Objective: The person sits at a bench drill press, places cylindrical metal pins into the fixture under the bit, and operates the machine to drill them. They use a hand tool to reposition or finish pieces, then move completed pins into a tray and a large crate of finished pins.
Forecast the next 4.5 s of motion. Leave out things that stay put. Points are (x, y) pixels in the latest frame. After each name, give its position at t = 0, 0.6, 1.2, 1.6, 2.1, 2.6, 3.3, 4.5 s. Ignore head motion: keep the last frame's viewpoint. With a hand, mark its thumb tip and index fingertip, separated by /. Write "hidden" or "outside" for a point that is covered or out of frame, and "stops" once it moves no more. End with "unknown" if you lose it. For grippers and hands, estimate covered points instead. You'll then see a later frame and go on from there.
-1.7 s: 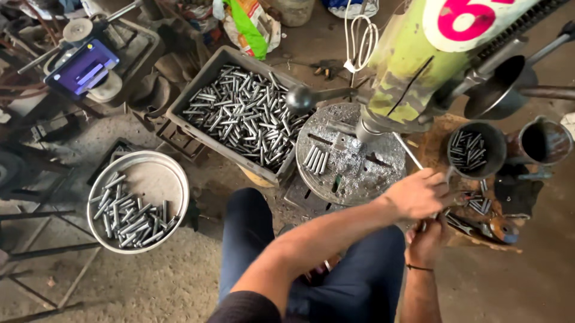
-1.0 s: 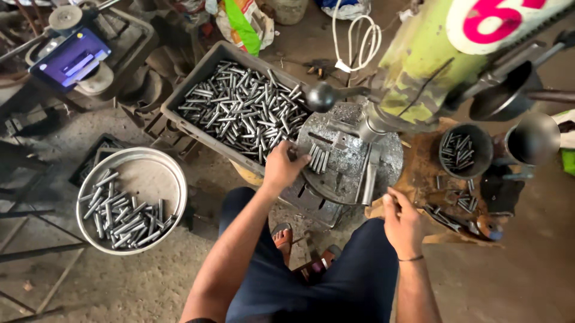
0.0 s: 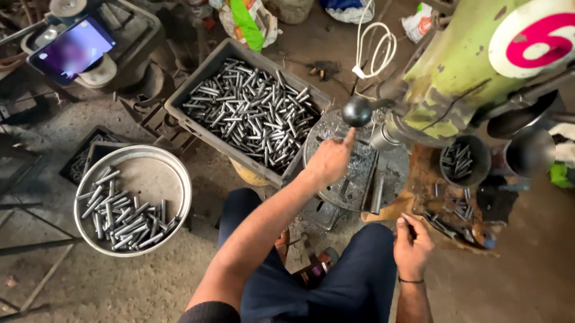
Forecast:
left hand: (335, 160)/(350, 127) (353, 175)/(345, 135) (354, 172)/(352, 154) (356, 175)/(353, 156) (363, 177)/(368, 143) (374, 183)/(375, 153) (370, 175)/(359, 162) (381, 182)/(363, 162)
right hand: (402, 220)/(403, 216) (535, 137)/outside (487, 178)/(511, 151) (492, 179)/(511, 151) (489, 177)/(511, 153) (487, 174)/(508, 153) (485, 174)/(507, 153) (481, 169)/(505, 149)

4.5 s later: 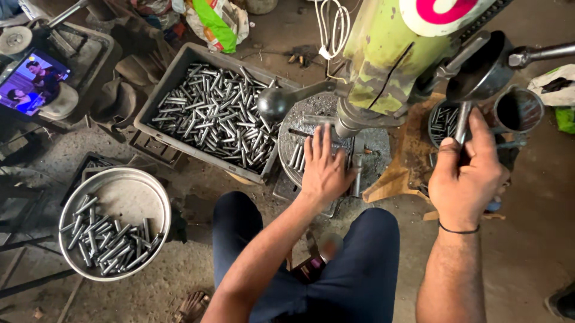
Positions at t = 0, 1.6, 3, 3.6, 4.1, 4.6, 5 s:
drill press feed handle with spokes: (490, 68) hidden hidden hidden (469, 68) (491, 64) (480, 71)
left hand: (357, 168)/(337, 150) (319, 134)/(309, 121) (336, 161)/(322, 123) (328, 139)/(314, 114) (334, 159)/(318, 129) stops

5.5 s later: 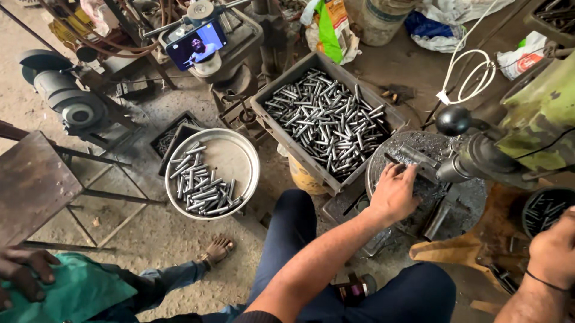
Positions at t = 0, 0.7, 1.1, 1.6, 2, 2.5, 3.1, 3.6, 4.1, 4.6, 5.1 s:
steel pipe hand tool: (438, 220) (440, 226) (485, 249) (535, 285) (533, 288) (515, 271) (483, 231) (440, 227) stops
thin steel fixture clamp lever: (452, 195) (452, 195) (458, 210) (457, 207) (455, 200) (455, 200) stops
cylindrical metal pin: hidden (382, 181) (382, 181) (382, 181) (382, 181) (382, 181) (382, 181) (382, 181) (371, 169) hidden hidden
left hand: (418, 200)/(414, 164) (414, 242)/(428, 233) (451, 268)/(470, 265) (488, 261)/(503, 256) (501, 243)/(499, 231) (479, 228)/(480, 221) (441, 254)/(457, 249) (391, 209)/(387, 201) (370, 173)/(364, 169) (392, 161)/(392, 161) (388, 166)/(398, 156)
right hand: (570, 217)/(563, 214) (438, 238)/(450, 238) (480, 272)/(474, 258) (499, 294)/(500, 293) (498, 279)/(502, 273) (467, 265)/(475, 261) (481, 255)/(486, 247) (454, 243)/(461, 236) (457, 258)/(462, 253) (460, 261)/(466, 257) (461, 245)/(465, 241)

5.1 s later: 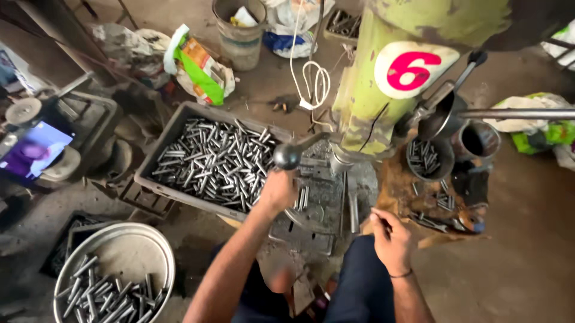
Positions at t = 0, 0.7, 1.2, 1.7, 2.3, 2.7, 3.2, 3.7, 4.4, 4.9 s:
drill press feed handle with spokes: (449, 114) (449, 114) (449, 114) (449, 114) (449, 114) (449, 114) (449, 114) (401, 124) (405, 120) (400, 118)
left hand: (294, 181)/(298, 168) (276, 161)/(282, 153) (276, 173)/(282, 168) (277, 174)/(274, 171) (276, 165)/(275, 164) (282, 166)/(280, 158) (287, 169)/(287, 160) (296, 168)/(305, 156) (321, 193)/(310, 163) unknown
right hand: (375, 219)/(377, 213) (383, 228)/(385, 222) (378, 223)/(380, 217) (395, 232)/(395, 226) (397, 238)/(397, 231) (404, 243)/(406, 237) (407, 228)/(410, 220) (458, 144)/(472, 141) (426, 187)/(447, 151) (426, 187)/(442, 152)

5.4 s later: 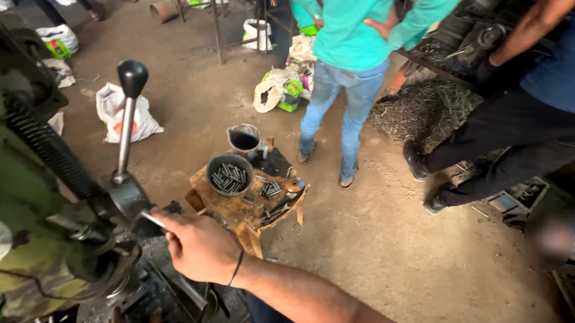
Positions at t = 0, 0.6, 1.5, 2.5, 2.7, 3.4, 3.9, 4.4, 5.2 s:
drill press feed handle with spokes: (128, 196) (131, 193) (144, 185) (144, 184) (143, 183) (148, 180) (146, 181) (140, 188) (162, 172)
right hand: (171, 239)/(152, 207) (173, 235)/(152, 208) (169, 230)/(153, 208) (170, 229)/(155, 207) (168, 227)/(152, 206) (169, 225)/(156, 205) (167, 225)/(154, 205) (170, 228)/(154, 207) (175, 219)/(169, 201)

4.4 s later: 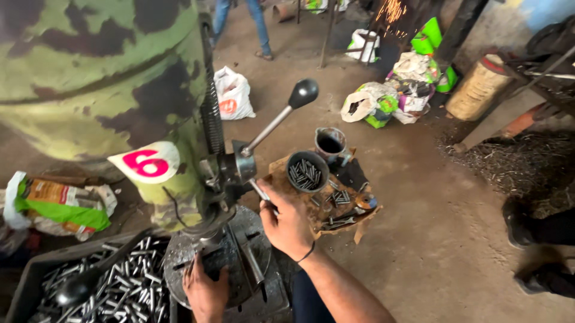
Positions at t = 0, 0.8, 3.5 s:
left hand: (225, 269)/(196, 253) (215, 272)/(187, 258) outside

